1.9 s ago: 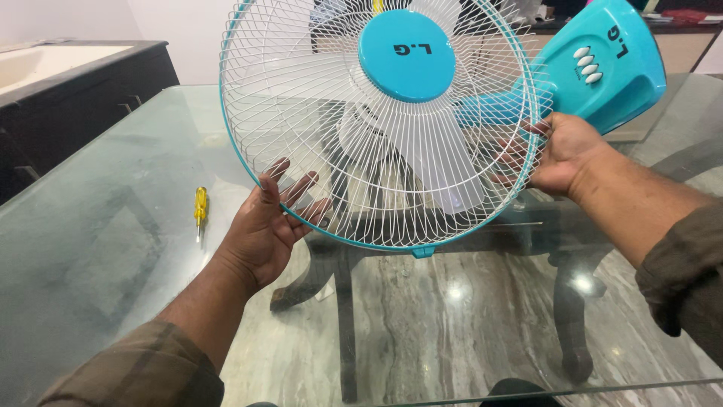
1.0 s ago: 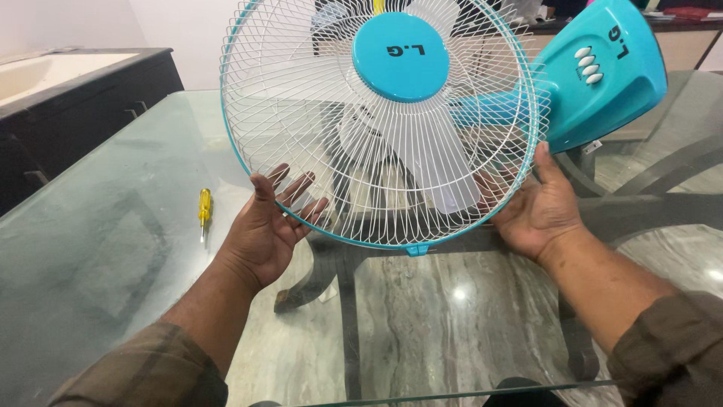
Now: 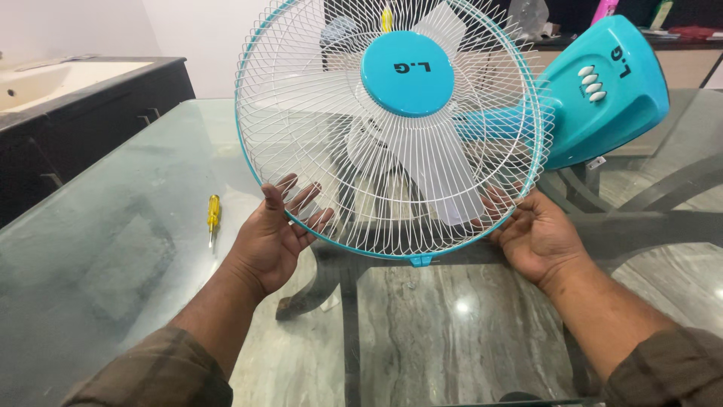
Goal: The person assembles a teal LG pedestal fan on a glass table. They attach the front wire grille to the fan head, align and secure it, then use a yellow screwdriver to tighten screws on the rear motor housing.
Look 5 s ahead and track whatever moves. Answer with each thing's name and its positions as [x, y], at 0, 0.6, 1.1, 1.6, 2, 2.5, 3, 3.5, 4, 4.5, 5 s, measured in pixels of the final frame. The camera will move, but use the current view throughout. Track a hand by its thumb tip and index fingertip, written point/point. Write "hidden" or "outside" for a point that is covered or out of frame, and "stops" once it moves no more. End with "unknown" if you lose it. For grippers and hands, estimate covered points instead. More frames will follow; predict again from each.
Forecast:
left hand: [262, 183]/[294, 179] [268, 181]/[290, 178] [266, 186]/[289, 188] [295, 222]/[280, 203] [299, 219]/[279, 200] [298, 219]/[280, 202] [299, 221]/[280, 202] [277, 217]/[278, 205] [224, 241]/[212, 225] [233, 209]/[217, 200] [303, 204]/[257, 191]
right hand: [515, 191]/[499, 180] [516, 201]/[506, 181] [519, 197]/[497, 184] [509, 209]/[507, 194] [509, 206]/[506, 195] [508, 206]/[505, 194] [508, 206]/[506, 192] [511, 208]/[508, 196] [524, 205]/[517, 190] [553, 186]/[522, 194] [537, 164]/[498, 163]

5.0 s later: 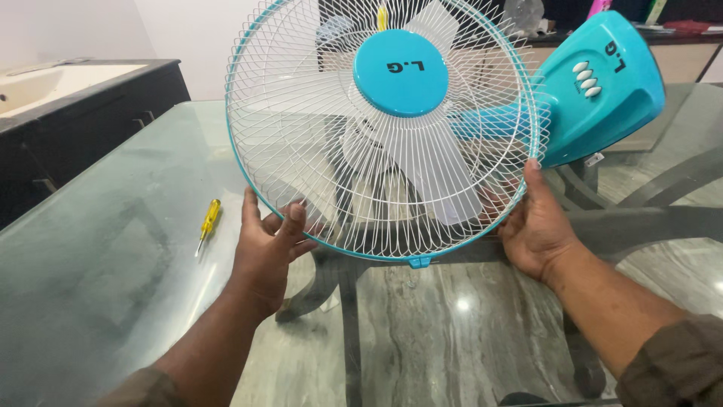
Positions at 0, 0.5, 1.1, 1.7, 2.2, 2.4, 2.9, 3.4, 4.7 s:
teal LG fan with white wire grille: [417, 122] [417, 120] [400, 113] stops
left hand: [296, 204]/[250, 192] [295, 200]/[283, 198] [241, 184]/[267, 190] [258, 174]/[279, 192] [280, 134]/[218, 134] [282, 138]/[220, 134] [278, 142]/[220, 141] [274, 146]/[241, 147] [305, 189]/[299, 187]
right hand: [532, 159]/[494, 159] [529, 162]/[497, 163] [499, 182]/[470, 180] [528, 142]/[474, 151] [537, 77]/[501, 95] [531, 82]/[506, 99] [535, 84]/[486, 103] [513, 120]/[484, 132] [482, 172]/[446, 165]

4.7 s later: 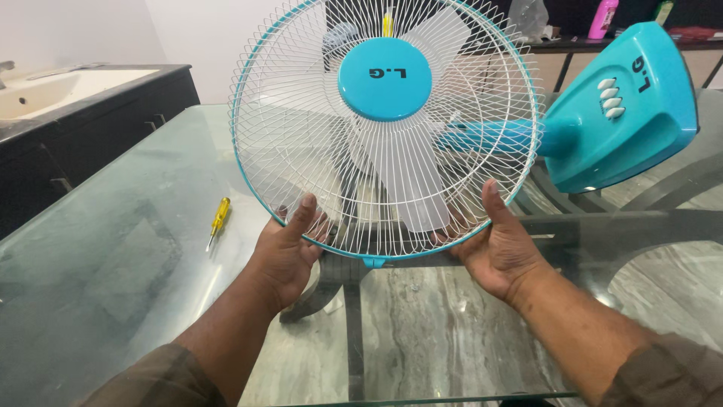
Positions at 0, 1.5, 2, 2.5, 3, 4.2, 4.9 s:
teal LG fan with white wire grille: [404, 125] [408, 102] [410, 114] [404, 129] [407, 124] [403, 125] [408, 113]
left hand: [309, 198]/[305, 195] [311, 210]/[288, 203] [329, 224]/[326, 207] [335, 254]/[347, 254] [343, 245]/[345, 248] [335, 243]/[337, 242] [347, 226]/[338, 225]
right hand: [487, 184]/[452, 176] [493, 147]/[458, 162] [487, 159]/[447, 167] [459, 195]/[437, 198] [457, 194]/[439, 201] [450, 205]/[434, 199] [439, 213]/[425, 201]

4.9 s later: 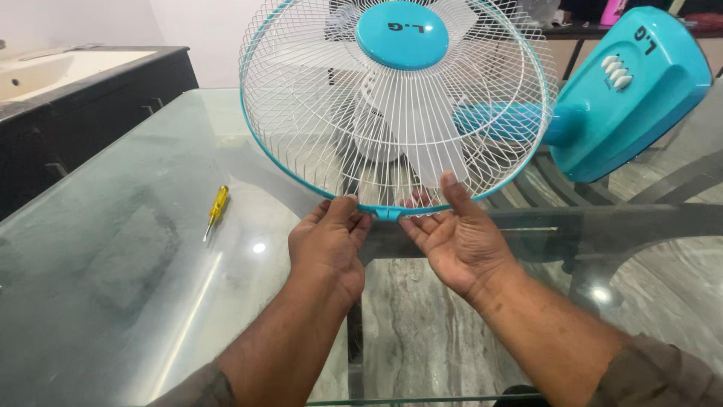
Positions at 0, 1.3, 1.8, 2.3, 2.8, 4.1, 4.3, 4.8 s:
teal LG fan with white wire grille: [417, 84] [415, 78] [406, 105] [406, 105] [410, 103] [418, 104] stops
left hand: [353, 198]/[344, 197] [347, 177]/[352, 186] [366, 226]/[363, 226] [373, 219]/[367, 231] [379, 215]/[369, 222] [342, 211]/[335, 215] [341, 211]/[338, 216] [338, 208]/[340, 212]
right hand: [447, 181]/[431, 176] [456, 172]/[442, 191] [431, 210]/[414, 218] [430, 213]/[420, 217] [431, 212]/[418, 214] [409, 225]/[404, 221] [412, 226]/[407, 221] [408, 227]/[402, 223]

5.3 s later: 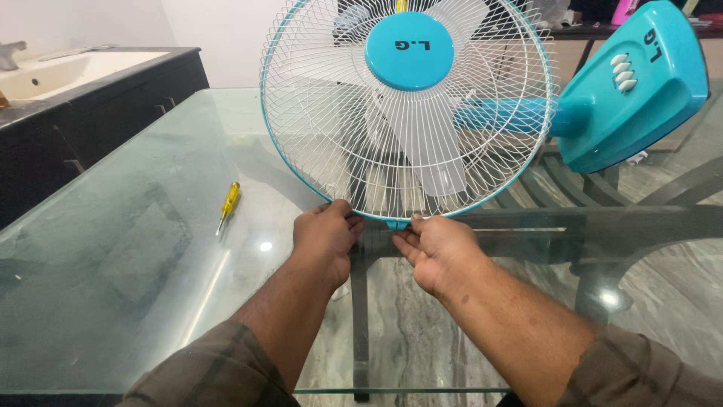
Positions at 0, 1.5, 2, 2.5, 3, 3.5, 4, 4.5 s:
teal LG fan with white wire grille: [426, 97] [420, 102] [430, 101] [423, 101] [429, 104] stops
left hand: [348, 203]/[351, 202] [300, 187]/[301, 184] [297, 186]/[300, 185] [279, 168]/[287, 175] [281, 173]/[290, 184] [245, 123]/[283, 137] stops
right hand: [415, 217]/[408, 215] [517, 172]/[509, 174] [527, 174]/[522, 174] [525, 175]/[520, 175] [534, 174]/[526, 171] [547, 148]/[528, 140] [521, 153]/[525, 139] [517, 152]/[527, 140]

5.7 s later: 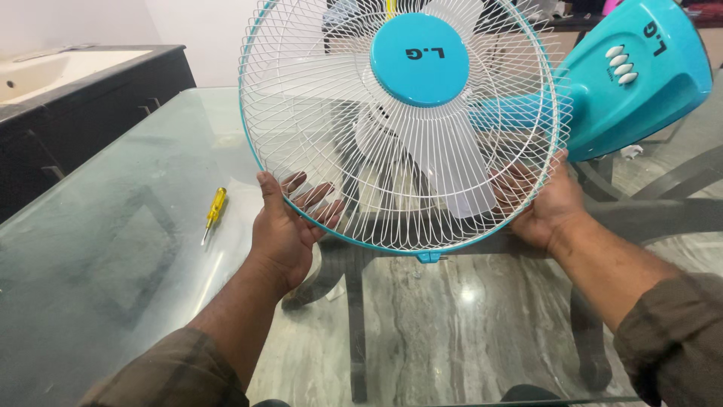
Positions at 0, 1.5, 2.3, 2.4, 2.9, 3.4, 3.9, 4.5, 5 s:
teal LG fan with white wire grille: [435, 112] [431, 110] [433, 110] [433, 111] [431, 109] [430, 111] [424, 109] [420, 103] [414, 105]
left hand: [258, 173]/[307, 177] [326, 189]/[295, 174] [331, 189]/[284, 167] [311, 176]/[280, 162] [284, 100]/[245, 87] [283, 110]/[247, 98] [375, 200]/[331, 203] [344, 182]/[339, 192] [260, 177]/[278, 198]
right hand: [560, 143]/[505, 138] [515, 168]/[490, 165] [517, 168]/[490, 169] [516, 167]/[491, 166] [534, 101]/[522, 103] [542, 110]/[524, 111] [509, 160]/[483, 165] [487, 179]/[463, 181] [525, 181]/[490, 187]

